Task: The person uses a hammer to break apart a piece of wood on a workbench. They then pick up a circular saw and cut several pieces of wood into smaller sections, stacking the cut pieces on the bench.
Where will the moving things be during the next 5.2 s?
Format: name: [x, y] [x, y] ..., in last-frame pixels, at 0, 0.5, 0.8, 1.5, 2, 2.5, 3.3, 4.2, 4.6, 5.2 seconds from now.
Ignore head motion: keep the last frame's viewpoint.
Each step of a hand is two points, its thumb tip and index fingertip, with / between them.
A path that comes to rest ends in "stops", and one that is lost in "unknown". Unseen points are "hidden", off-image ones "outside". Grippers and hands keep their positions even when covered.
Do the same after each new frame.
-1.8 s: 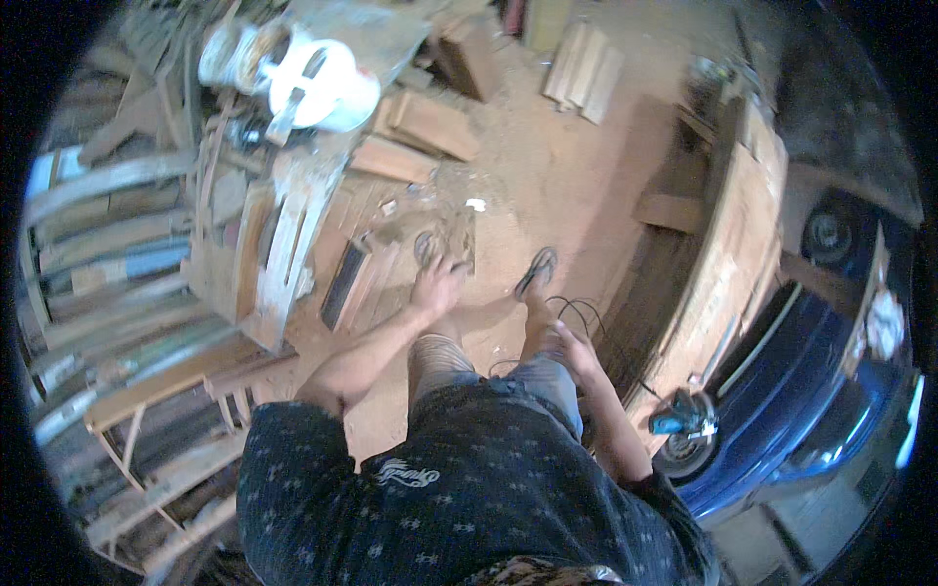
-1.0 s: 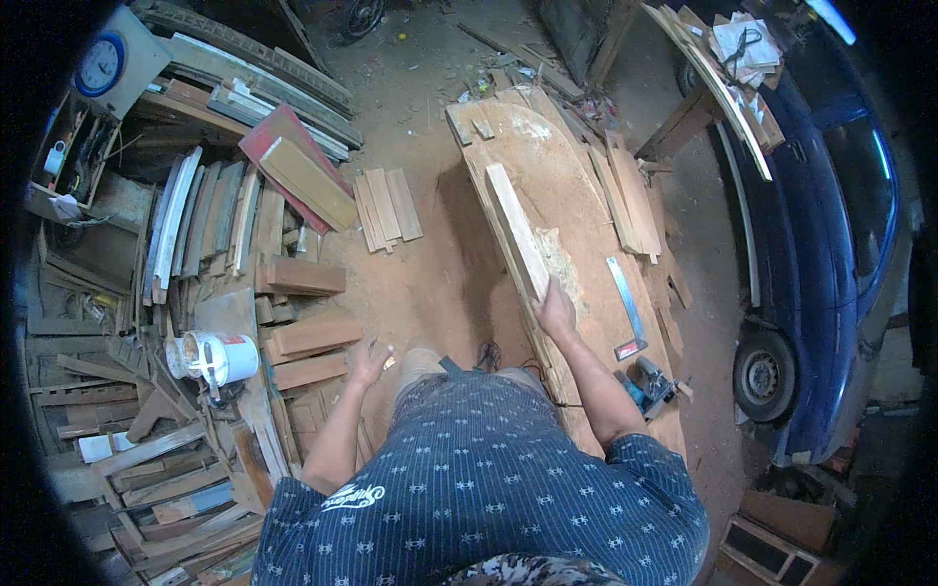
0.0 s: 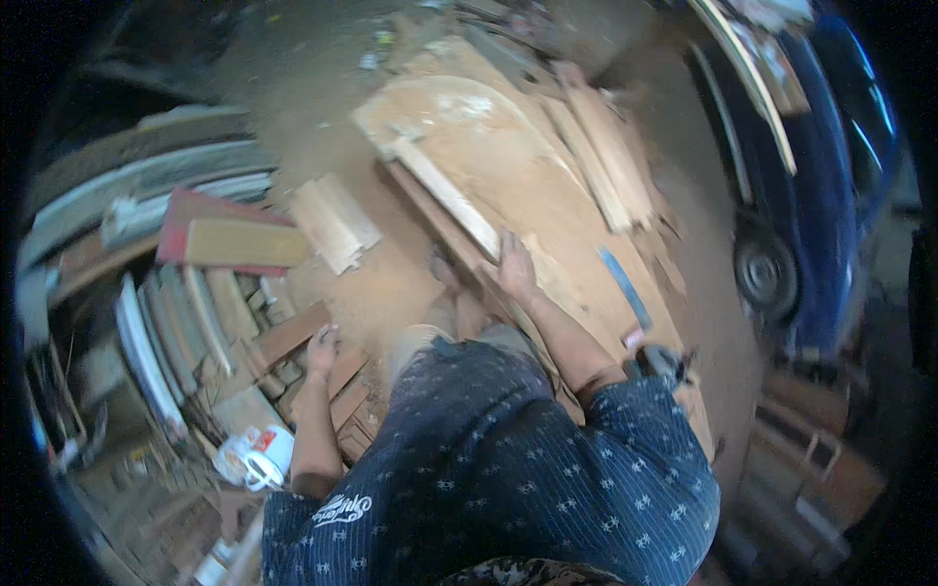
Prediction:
long pale wooden plank: [448, 199] [457, 205] [457, 205] [457, 205] [457, 205] [457, 205] [493, 224] [465, 182] stops
teal circular saw: [660, 366] [660, 366] [664, 370] [581, 369] [541, 343] [527, 328] [595, 395] [574, 341] [562, 303] [548, 285]
left hand: [334, 328]/[331, 326] [346, 343]/[347, 342] [357, 320]/[352, 316] [556, 309]/[544, 316] [522, 303]/[512, 308] [500, 293]/[497, 289] [502, 222]/[505, 217] [534, 274]/[523, 265] [532, 266]/[517, 241] [519, 252]/[514, 251]
right hand: [489, 259]/[506, 232] [612, 359]/[619, 354] [633, 370]/[642, 365] [582, 407]/[592, 384] [543, 383]/[555, 355] [529, 361]/[540, 347] [598, 416]/[609, 404] [574, 371]/[584, 361] [566, 334]/[576, 321] [549, 320]/[560, 306]

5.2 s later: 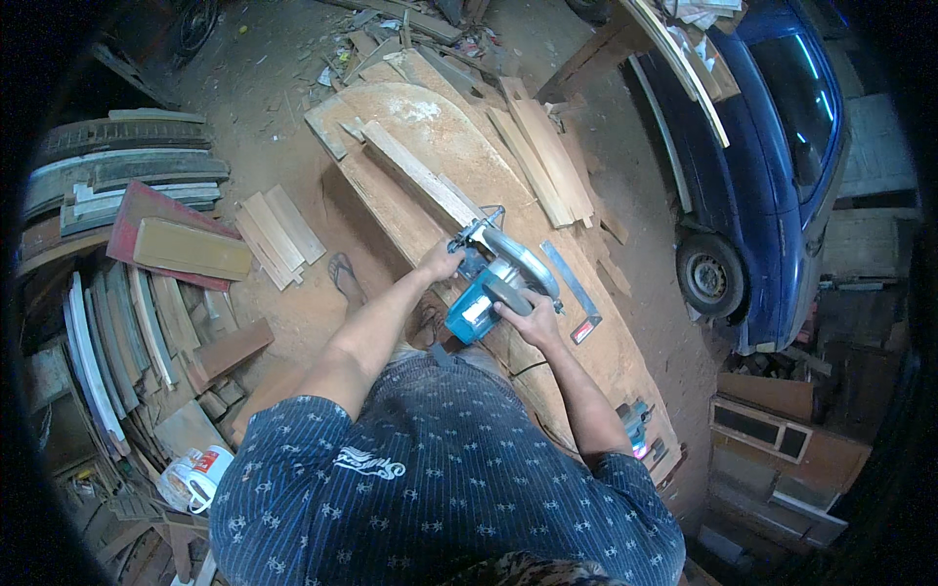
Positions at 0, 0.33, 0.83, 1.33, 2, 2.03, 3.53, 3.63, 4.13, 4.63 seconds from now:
teal circular saw: [495, 278] [487, 272] [477, 263] [455, 247] [425, 228] [422, 225] [413, 212] [409, 207] [396, 192] [376, 172]
left hand: [464, 253]/[460, 253] [457, 247]/[451, 253] [446, 236]/[441, 241] [424, 223]/[420, 225] [391, 198]/[389, 203] [389, 196]/[387, 201] [384, 184]/[380, 188] [380, 180]/[375, 185] [367, 167]/[364, 172] [350, 151]/[347, 155]
right hand: [499, 308]/[508, 297] [490, 300]/[500, 290] [480, 291]/[490, 280] [452, 278]/[460, 259] [413, 248]/[426, 240] [410, 245]/[424, 237] [403, 234]/[415, 223] [399, 229]/[412, 219] [381, 211]/[396, 204] [357, 186]/[372, 181]

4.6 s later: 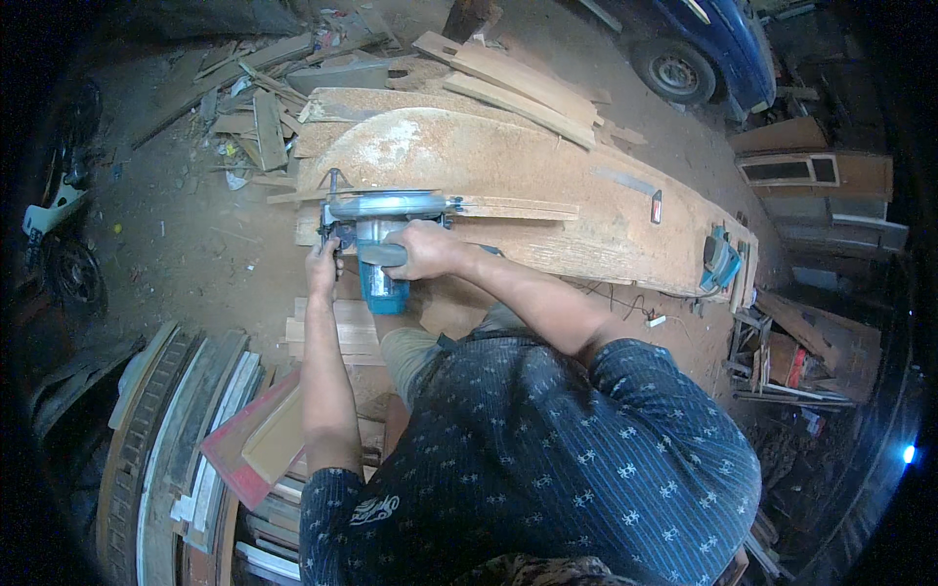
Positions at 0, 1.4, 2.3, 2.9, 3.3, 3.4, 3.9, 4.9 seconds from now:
long pale wooden plank: [484, 207] [594, 202] [479, 212] [459, 198] [476, 200] stops
teal circular saw: [383, 237] [706, 260] [680, 282] [655, 263] [611, 243] [601, 238] [579, 226] [567, 230]
left hand: [335, 239]/[335, 244] [572, 225]/[573, 190] [393, 234]/[391, 217] [372, 202]/[364, 183] [563, 234]/[547, 238] [559, 231]/[547, 236] [527, 222]/[495, 210] [517, 224]/[506, 221]
right hand: [393, 274]/[397, 255] [707, 299]/[708, 280] [683, 312]/[686, 302] [669, 298]/[676, 288] [633, 272]/[635, 257] [627, 267]/[626, 251] [611, 252]/[606, 237] [597, 255]/[590, 235]

